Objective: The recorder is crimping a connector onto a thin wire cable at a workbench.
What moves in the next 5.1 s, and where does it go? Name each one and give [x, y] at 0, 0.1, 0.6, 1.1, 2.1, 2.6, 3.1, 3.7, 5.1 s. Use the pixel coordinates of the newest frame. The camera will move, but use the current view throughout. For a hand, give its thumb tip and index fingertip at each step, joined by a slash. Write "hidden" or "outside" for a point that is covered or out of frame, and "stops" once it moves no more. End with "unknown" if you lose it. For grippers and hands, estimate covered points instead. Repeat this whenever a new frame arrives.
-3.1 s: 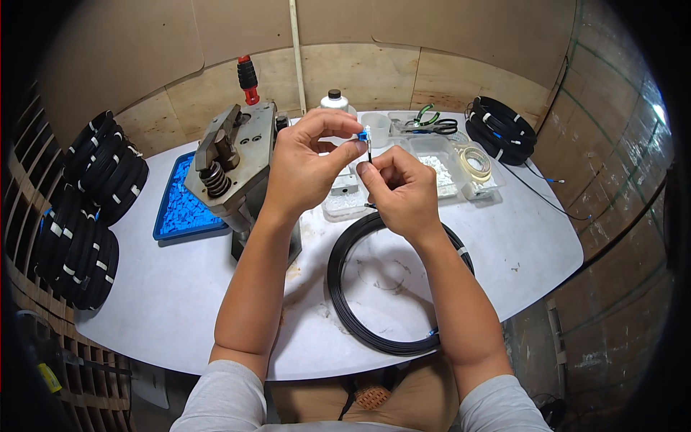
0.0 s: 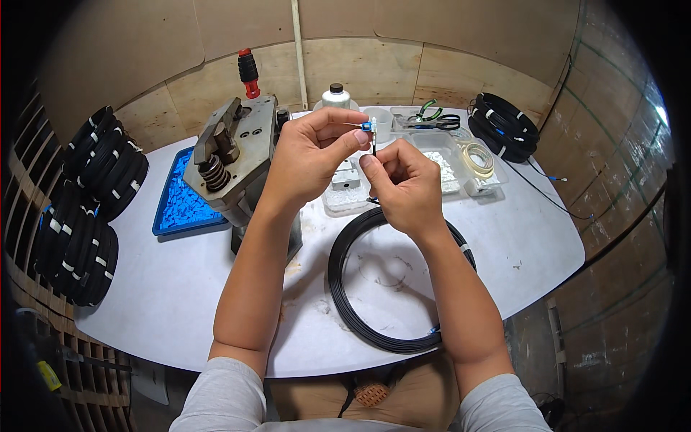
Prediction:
blue connector housing: [366, 126] [366, 128] [366, 128] [366, 127] [352, 115] [353, 117] [365, 125] [350, 117] [362, 125]
coiled thin black cable: [375, 150] [374, 150] hidden hidden [365, 157] [364, 158] [367, 155] [350, 154] [369, 184]
blue strain-relief boot: hidden hidden hidden hidden hidden hidden hidden [349, 170] [365, 142]
left hand: [364, 135]/[366, 122] [364, 135]/[366, 122] [359, 128]/[367, 121] [360, 126]/[365, 123] [344, 116]/[350, 103] [347, 118]/[355, 102] [366, 136]/[369, 116] [351, 124]/[352, 107] [354, 121]/[361, 111]

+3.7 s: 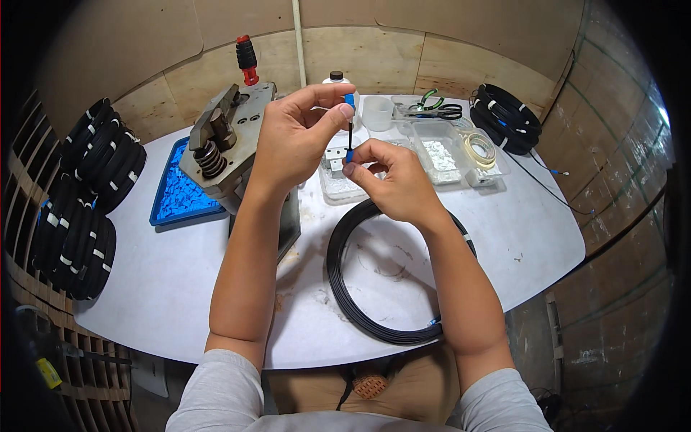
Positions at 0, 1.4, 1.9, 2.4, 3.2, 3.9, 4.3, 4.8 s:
blue connector housing: [350, 103] [362, 110] [363, 110] [366, 112] [366, 113] [372, 118] [375, 116] [357, 107]
coiled thin black cable: [350, 140] [369, 170] [368, 170] [370, 172] [371, 170] [373, 172] [375, 172] [359, 163]
blue strain-relief boot: [349, 157] [366, 128] [366, 129] [368, 129] [370, 129] [374, 130] [378, 128] [359, 128]
left hand: [351, 109]/[353, 92] [355, 106]/[361, 96] [349, 103]/[369, 103] [353, 105]/[372, 109] [354, 106]/[373, 112] [361, 110]/[380, 119] [363, 112]/[384, 117] [345, 98]/[365, 99]
right hand: [350, 169]/[351, 167] [366, 139]/[359, 147] [366, 139]/[357, 153] [370, 137]/[358, 153] [370, 137]/[361, 155] [373, 136]/[365, 156] [376, 134]/[366, 152] [356, 147]/[350, 154]

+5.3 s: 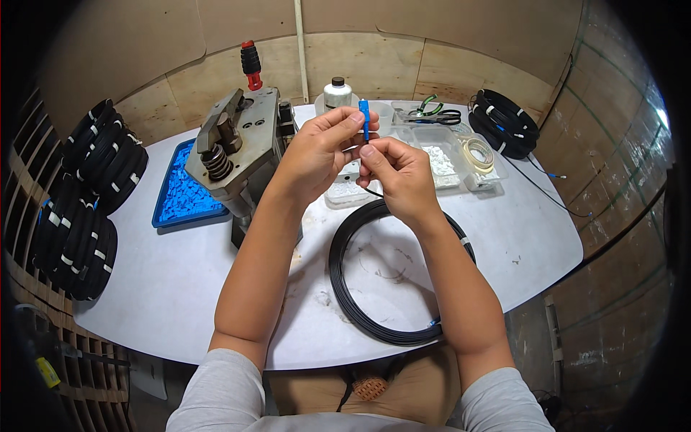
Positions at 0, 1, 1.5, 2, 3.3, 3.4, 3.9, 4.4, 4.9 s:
left hand: [354, 114]/[372, 118] [362, 114]/[375, 116] [363, 120]/[375, 116] [365, 123]/[373, 122] [361, 121]/[370, 120] [360, 118]/[369, 116] [361, 117]/[366, 110] [372, 123]/[365, 109] [360, 118]/[369, 119]
right hand: [365, 147]/[357, 157] [367, 146]/[369, 147] stops

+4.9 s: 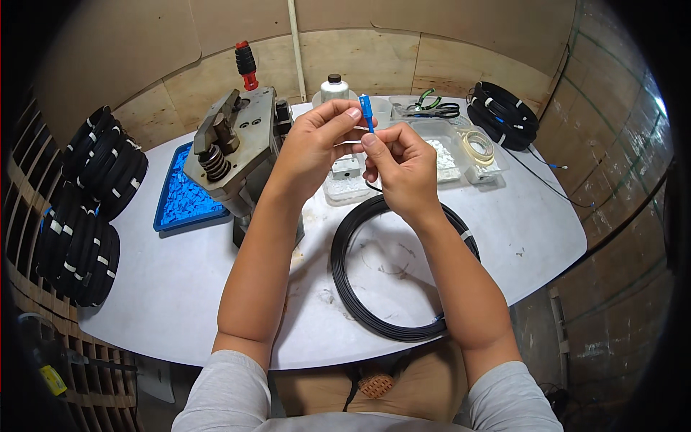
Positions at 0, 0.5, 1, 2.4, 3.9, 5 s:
left hand: [356, 113]/[366, 114] [359, 115]/[371, 117] [360, 116]/[370, 116] [368, 121]/[372, 123] stops

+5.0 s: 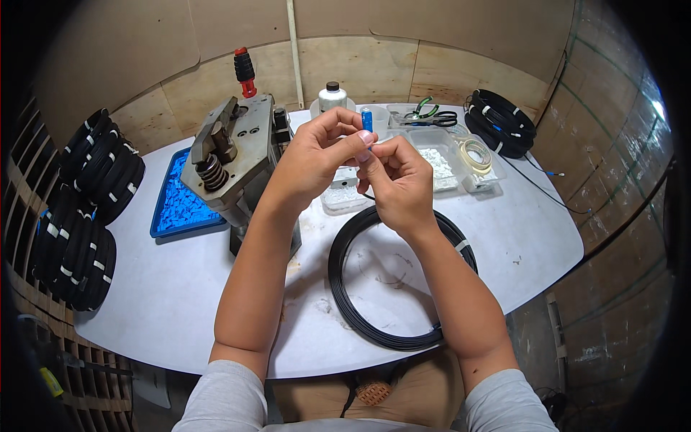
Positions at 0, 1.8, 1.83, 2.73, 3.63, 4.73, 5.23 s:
left hand: [370, 135]/[367, 130] [364, 125]/[373, 130] [364, 124]/[372, 130] [367, 127]/[373, 128] [367, 125]/[374, 127] stops

